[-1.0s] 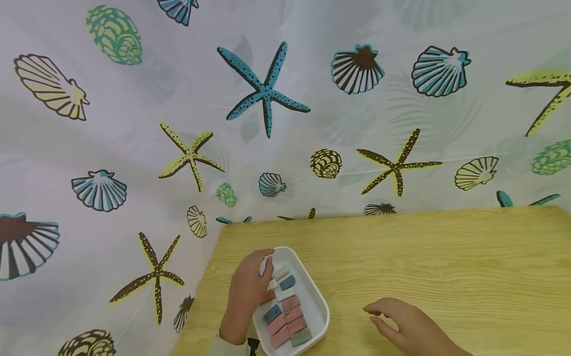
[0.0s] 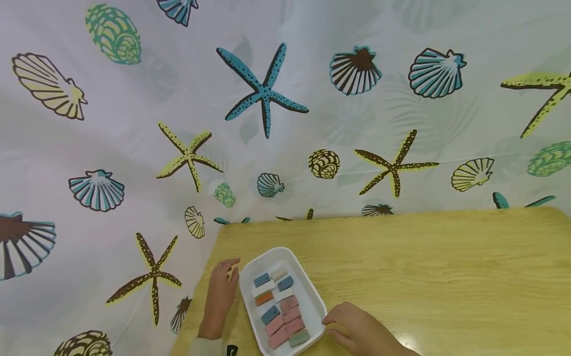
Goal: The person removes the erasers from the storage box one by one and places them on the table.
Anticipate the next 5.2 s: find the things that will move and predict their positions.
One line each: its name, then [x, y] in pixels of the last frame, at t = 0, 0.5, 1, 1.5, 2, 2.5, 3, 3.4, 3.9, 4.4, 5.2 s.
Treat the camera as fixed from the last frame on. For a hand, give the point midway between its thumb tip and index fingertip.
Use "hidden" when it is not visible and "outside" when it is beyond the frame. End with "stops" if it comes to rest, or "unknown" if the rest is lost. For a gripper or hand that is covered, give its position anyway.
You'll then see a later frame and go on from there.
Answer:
white plastic storage box: [283, 302] [284, 300] [293, 300] [304, 299] [314, 296] [327, 296] [342, 292] [348, 290] [355, 288] [365, 282] [371, 268]
left hand: [244, 260] [247, 264] [253, 267] [262, 271] [269, 271] [280, 276] [291, 279] [296, 280] [303, 284] [312, 285] [320, 275]
right hand: [326, 321] [318, 329] [331, 321] [350, 311] [365, 301] [376, 293] [391, 278] [395, 269] [402, 262] [405, 251] [408, 238]

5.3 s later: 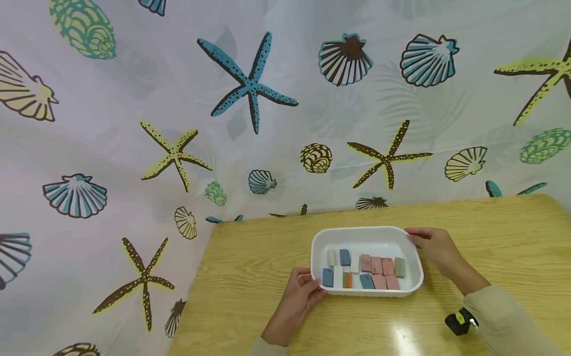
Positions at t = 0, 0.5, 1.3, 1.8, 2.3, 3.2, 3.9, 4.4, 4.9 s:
gray-green eraser: [400, 267] [400, 267] [400, 267] [400, 267] [400, 267] hidden hidden hidden [373, 249]
right hand: [403, 230] [401, 224] [401, 224] [398, 226] [394, 237] [391, 256] [389, 251] [389, 252] [373, 240]

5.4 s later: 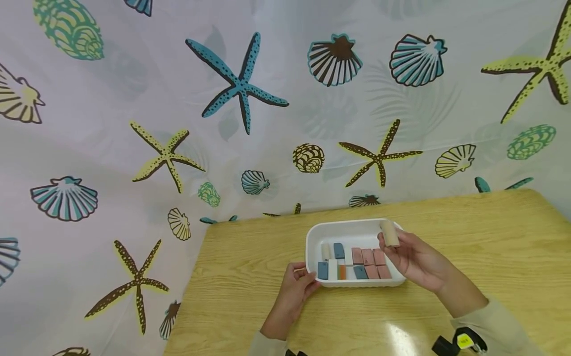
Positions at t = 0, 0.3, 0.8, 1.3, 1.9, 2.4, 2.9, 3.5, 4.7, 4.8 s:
gray-green eraser: [389, 233] [401, 235] [400, 264] [410, 279] [412, 304] [412, 314] stops
right hand: [387, 227] [395, 229] [397, 252] [408, 270] [410, 294] [409, 305] [406, 305] [404, 305] [379, 261] [379, 258]

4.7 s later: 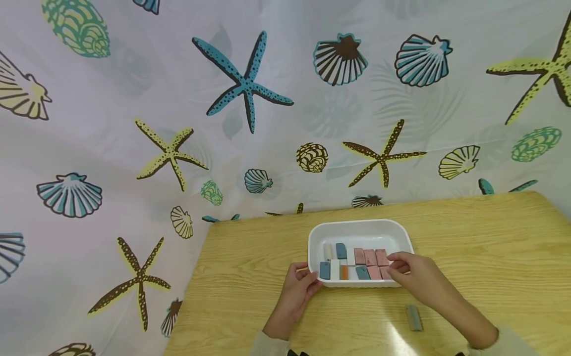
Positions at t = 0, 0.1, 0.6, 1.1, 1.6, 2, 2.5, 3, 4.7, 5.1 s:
pink eraser: [382, 257] [382, 257] [382, 257] [379, 255] [378, 253] [375, 253] [376, 252] [368, 248] [408, 276] [415, 284]
right hand: [382, 262] [381, 259] [379, 254] [379, 253] [377, 253] [373, 254] [375, 255] [362, 242] [403, 271] [413, 281]

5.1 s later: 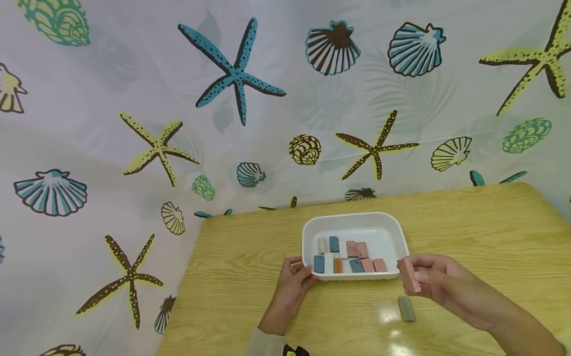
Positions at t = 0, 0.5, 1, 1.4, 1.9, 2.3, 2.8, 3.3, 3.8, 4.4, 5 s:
pink eraser: [410, 275] [414, 292] [425, 291] [425, 300] [418, 302] [419, 303] [420, 295] [421, 307] stops
right hand: [407, 272] [411, 280] [422, 284] [421, 293] [413, 296] [414, 298] [413, 290] [414, 268] [394, 258] [365, 237] [363, 240]

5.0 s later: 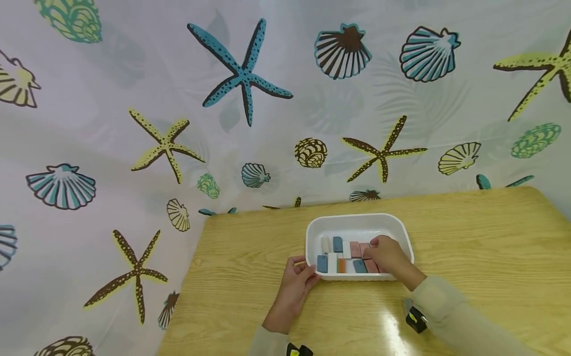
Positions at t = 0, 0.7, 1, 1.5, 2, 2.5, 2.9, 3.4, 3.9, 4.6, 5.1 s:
pink eraser: [365, 249] [360, 255] [361, 256] [357, 251] [353, 242] [346, 239] [357, 240] [356, 273] [379, 294] [386, 307] [384, 309]
right hand: [367, 245] [360, 251] [360, 252] [356, 252] [349, 236] [348, 234] [355, 234] [353, 265] [374, 290] [386, 307] [383, 309]

